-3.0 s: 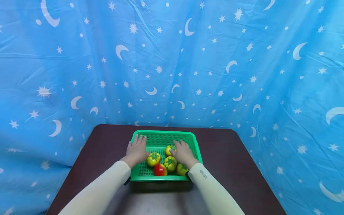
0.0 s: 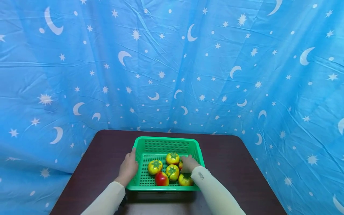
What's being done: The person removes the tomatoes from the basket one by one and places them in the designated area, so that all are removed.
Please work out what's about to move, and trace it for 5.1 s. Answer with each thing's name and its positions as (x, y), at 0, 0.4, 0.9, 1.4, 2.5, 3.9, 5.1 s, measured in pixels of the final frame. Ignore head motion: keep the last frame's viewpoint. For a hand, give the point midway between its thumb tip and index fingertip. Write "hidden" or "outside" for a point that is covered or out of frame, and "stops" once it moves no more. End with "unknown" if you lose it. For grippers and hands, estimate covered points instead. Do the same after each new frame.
yellow-red tomato: (183, 165) (183, 164) (185, 161) (190, 149) (213, 145) (206, 153) (204, 156)
right hand: (176, 165) (176, 164) (177, 160) (182, 148) (206, 144) (200, 152) (198, 154)

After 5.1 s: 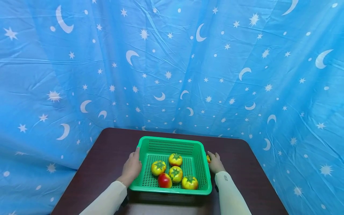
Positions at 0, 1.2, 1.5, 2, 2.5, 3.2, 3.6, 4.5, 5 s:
right hand: (203, 157) (206, 143) (200, 138) (186, 135) (175, 142) (172, 148) (174, 156) (173, 159) (168, 160)

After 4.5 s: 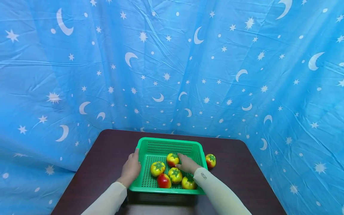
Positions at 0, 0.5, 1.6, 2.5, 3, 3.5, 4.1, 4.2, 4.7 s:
yellow-red tomato: (173, 159) (170, 161) (171, 161) (177, 155) (182, 149) (187, 145) (196, 142) (199, 142) (212, 143)
right hand: (171, 160) (167, 160) (164, 161) (170, 155) (175, 149) (180, 144) (189, 141) (192, 140) (206, 142)

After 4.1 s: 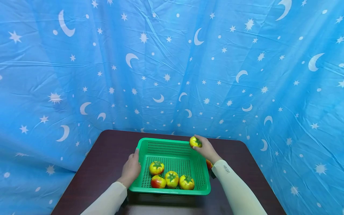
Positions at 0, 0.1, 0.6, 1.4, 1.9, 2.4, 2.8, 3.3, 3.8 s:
yellow-red tomato: (196, 142) (199, 142) (212, 144) (220, 146) (227, 152) (227, 156) (226, 158) (224, 160) (222, 161)
right hand: (189, 141) (192, 141) (206, 143) (216, 144) (223, 151) (223, 156) (222, 158) (219, 159) (217, 160)

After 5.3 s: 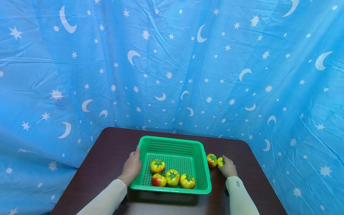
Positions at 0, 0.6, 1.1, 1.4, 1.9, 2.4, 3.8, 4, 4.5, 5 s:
right hand: (218, 162) (219, 161) (220, 160) (221, 159) (220, 152) (209, 141) (173, 147) (172, 150) (166, 162) (162, 171)

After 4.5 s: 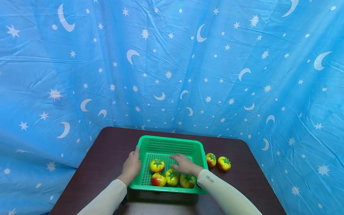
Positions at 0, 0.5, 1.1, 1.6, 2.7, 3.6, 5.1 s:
yellow-red tomato: (172, 177) (172, 177) (171, 178) (171, 179) (175, 166) (194, 154) (216, 155)
right hand: (166, 162) (162, 171) (161, 177) (161, 179) (167, 168) (186, 154) (209, 154)

